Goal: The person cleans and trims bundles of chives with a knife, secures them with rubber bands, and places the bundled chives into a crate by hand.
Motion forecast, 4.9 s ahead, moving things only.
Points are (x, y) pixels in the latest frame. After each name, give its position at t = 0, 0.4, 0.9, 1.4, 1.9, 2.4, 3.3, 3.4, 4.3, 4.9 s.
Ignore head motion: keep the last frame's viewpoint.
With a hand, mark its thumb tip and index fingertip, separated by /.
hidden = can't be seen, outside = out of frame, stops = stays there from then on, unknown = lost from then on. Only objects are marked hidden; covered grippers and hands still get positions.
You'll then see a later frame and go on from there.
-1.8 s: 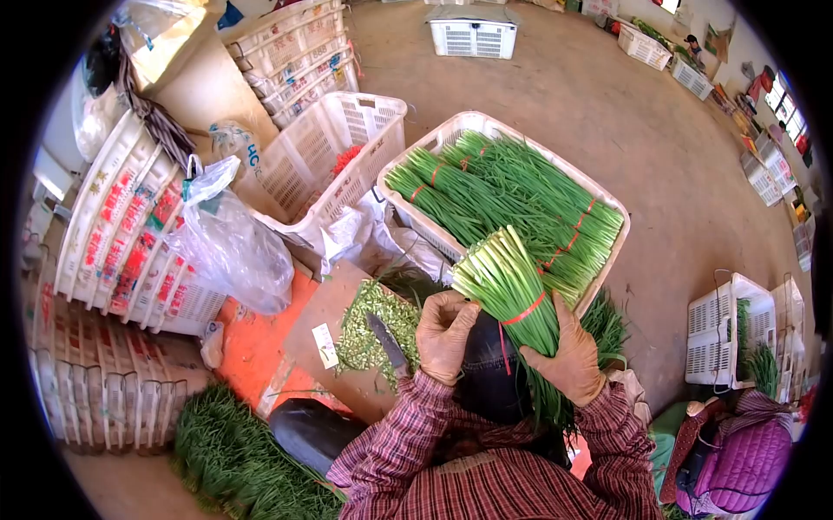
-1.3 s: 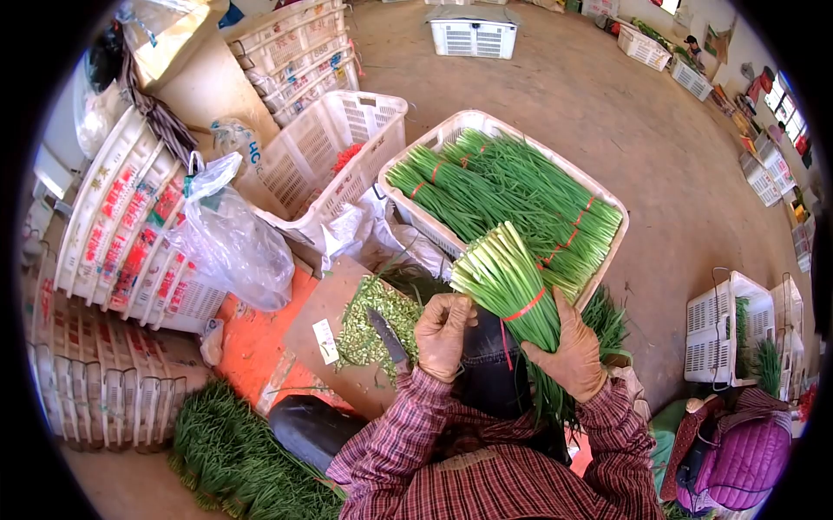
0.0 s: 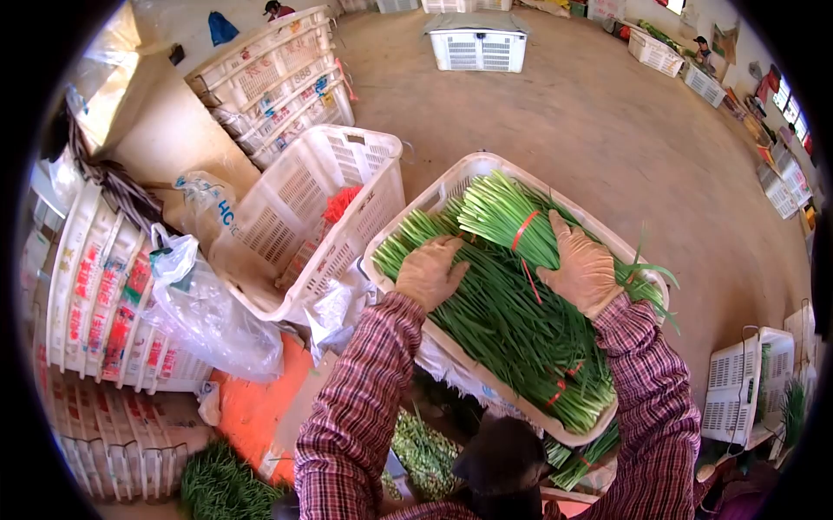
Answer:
chive bundle with red band: (544, 242) (499, 217) (475, 230) (494, 245) (484, 240) stops
chive bundle with red band: (560, 450) (560, 450) (560, 450) (560, 450) (560, 450) (567, 426) (611, 401) (584, 398) (548, 326) (564, 351)
left hand: (464, 266)/(456, 246) (458, 253)/(449, 243) (470, 243)/(460, 216) (489, 238)/(476, 218) (483, 237)/(478, 221) (478, 234)/(478, 218) (595, 431)/(634, 383) (589, 428)/(630, 394) (567, 335)/(575, 304) (534, 337)/(528, 285)
right hand: (544, 272)/(560, 210) (493, 244)/(504, 199) (471, 253)/(475, 222) (500, 274)/(508, 240) (612, 443)/(614, 441) (554, 436)/(571, 445) (662, 456)/(626, 434) (655, 457)/(606, 438) (579, 395)/(639, 312) (636, 379)/(595, 327)

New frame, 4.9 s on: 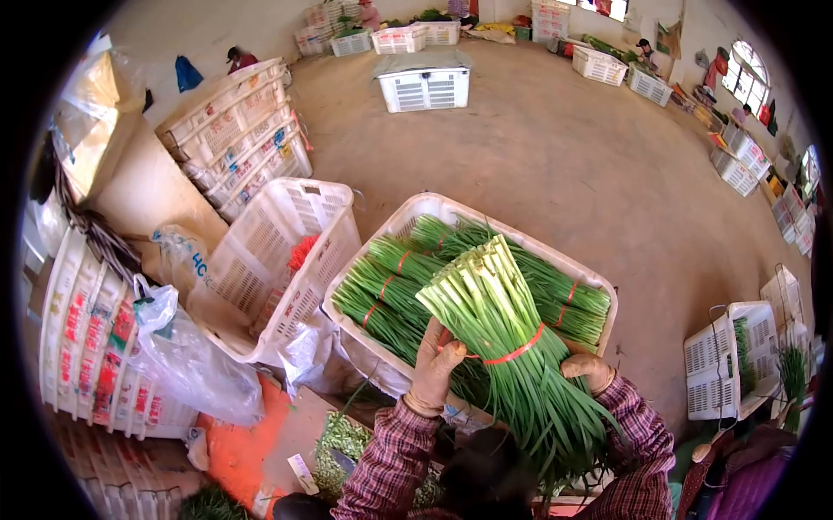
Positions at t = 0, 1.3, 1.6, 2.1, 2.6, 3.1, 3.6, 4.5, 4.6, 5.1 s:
chive bundle with red band: (523, 364) (497, 365) (495, 368) (488, 373) (487, 382) (500, 395) (499, 387) (503, 262) (484, 242) (453, 246)
left hand: (459, 346)/(455, 304) (482, 333)/(461, 307) (489, 344)/(465, 313) (480, 349)/(455, 317) (474, 367)/(453, 334) (486, 376)/(469, 342) (477, 366)/(465, 338) (437, 275)/(424, 251) (434, 257)/(428, 239) (418, 264)/(411, 260)
right hand: (564, 371)/(527, 334) (497, 324)/(502, 316) (477, 342)/(466, 323) (475, 354)/(477, 344) (459, 366)/(454, 310) (438, 331)/(452, 321) (494, 345)/(500, 296) (509, 278)/(521, 223) (494, 261)/(503, 212) (436, 260)/(447, 225)

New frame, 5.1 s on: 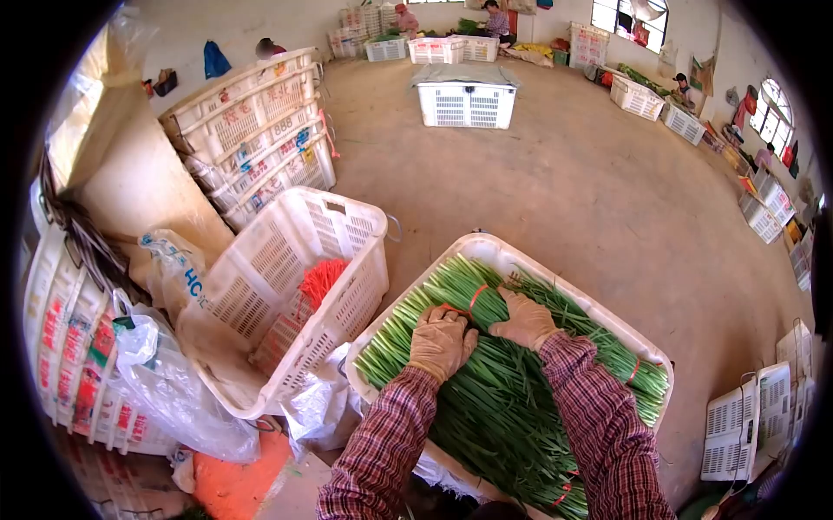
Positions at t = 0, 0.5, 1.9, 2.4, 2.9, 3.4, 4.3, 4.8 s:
chive bundle with red band: (514, 309) (508, 320) (507, 344) stops
chive bundle with red band: hidden hidden (605, 501) (619, 505) outside outside hidden hidden
left hand: (473, 332)/(463, 324) (525, 393)/(508, 356) outside outside outside outside outside outside
right hand: (494, 327)/(508, 282) (490, 333)/(500, 295) outside outside outside outside outside outside

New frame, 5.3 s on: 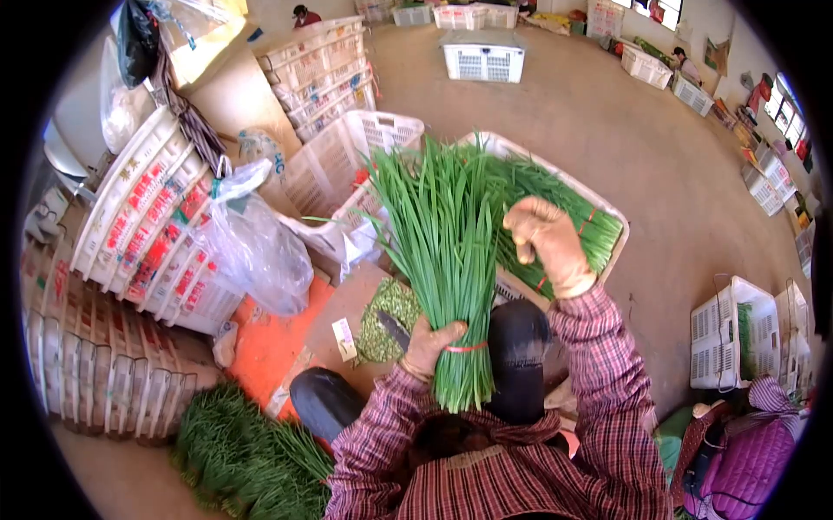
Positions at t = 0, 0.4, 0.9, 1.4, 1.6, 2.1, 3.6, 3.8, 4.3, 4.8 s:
chive bundle with red band: (456, 296) (434, 298) (411, 304) (439, 313) (420, 321) (431, 334) (391, 342) (383, 356) (413, 355) (409, 332)
left hand: (460, 323)/(458, 297) (418, 298)/(449, 293) (396, 313)/(431, 319) (414, 326)/(345, 265) (447, 316)/(385, 254) (449, 321)/(396, 263) (343, 334)/(358, 268) (308, 332)/(353, 256) (311, 359)/(378, 259) (393, 292)/(370, 252)
right hand: (507, 226)/(507, 230) (486, 324)/(459, 281) (439, 332)/(423, 271) (429, 312)/(436, 250) (408, 336)/(412, 267) (458, 297)/(455, 267) (468, 314)/(473, 293) (432, 378)/(423, 288) (451, 349)/(422, 323) (473, 299)/(453, 283)

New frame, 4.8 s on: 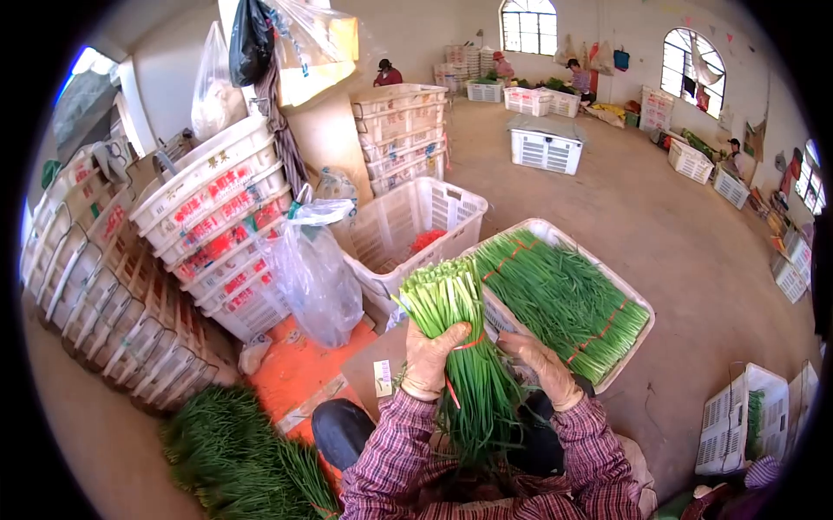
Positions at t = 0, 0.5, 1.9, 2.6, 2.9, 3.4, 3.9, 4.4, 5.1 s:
chive bundle with red band: (469, 361) (474, 368) (481, 376) (479, 376) (478, 376) (478, 377) (480, 375) (461, 355) (439, 334)
left hand: (466, 326)/(450, 294) (474, 336)/(461, 305) (486, 349)/(471, 315) unknown
right hand: (521, 347)/(505, 335) (495, 338)/(497, 313) (506, 326)/(508, 320) (510, 319)/(514, 314) (518, 317)/(522, 313) (534, 313)/(538, 311) (522, 331)/(520, 324) (453, 393)/(487, 330) (482, 347)/(488, 311)

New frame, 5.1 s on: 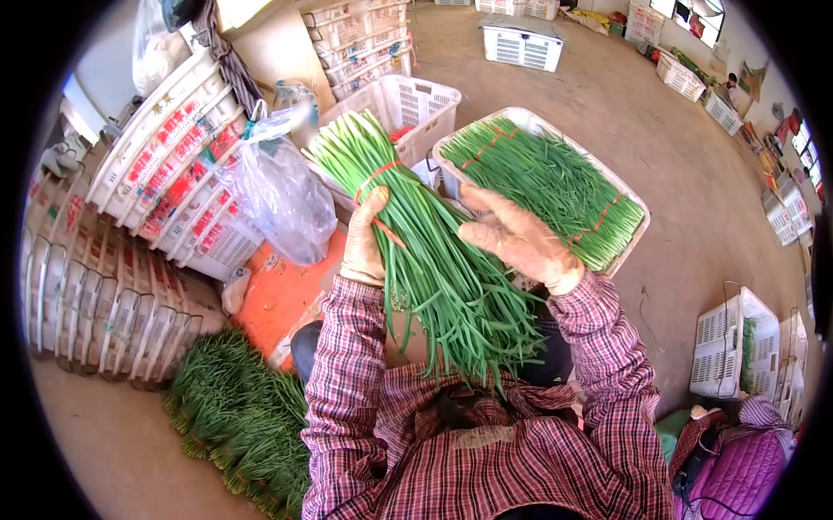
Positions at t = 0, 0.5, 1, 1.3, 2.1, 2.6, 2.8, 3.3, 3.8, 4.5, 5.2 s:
chive bundle with red band: (411, 224) (428, 217) (425, 220) (424, 217) (445, 222) (598, 122) (613, 143) (563, 127) (548, 137) stops
left hand: (381, 191)/(399, 180) (390, 184)/(408, 174) (390, 188)/(411, 180) (389, 192)/(401, 180) (405, 219)/(401, 185) (446, 180)/(434, 158) (492, 148)/(482, 125) (533, 135)/(526, 136) (527, 135)/(526, 129) (535, 137)/(543, 125) (535, 153)/(539, 141)
right hand: (465, 233)/(468, 191) (452, 281)/(454, 257) (453, 270)/(463, 266) (454, 309)/(466, 300) (420, 260)/(449, 166) (592, 143)/(606, 89) (607, 154)/(621, 117) (559, 135)/(571, 113) (539, 143)/(548, 127) (554, 158)/(553, 153) (563, 147)/(564, 145)

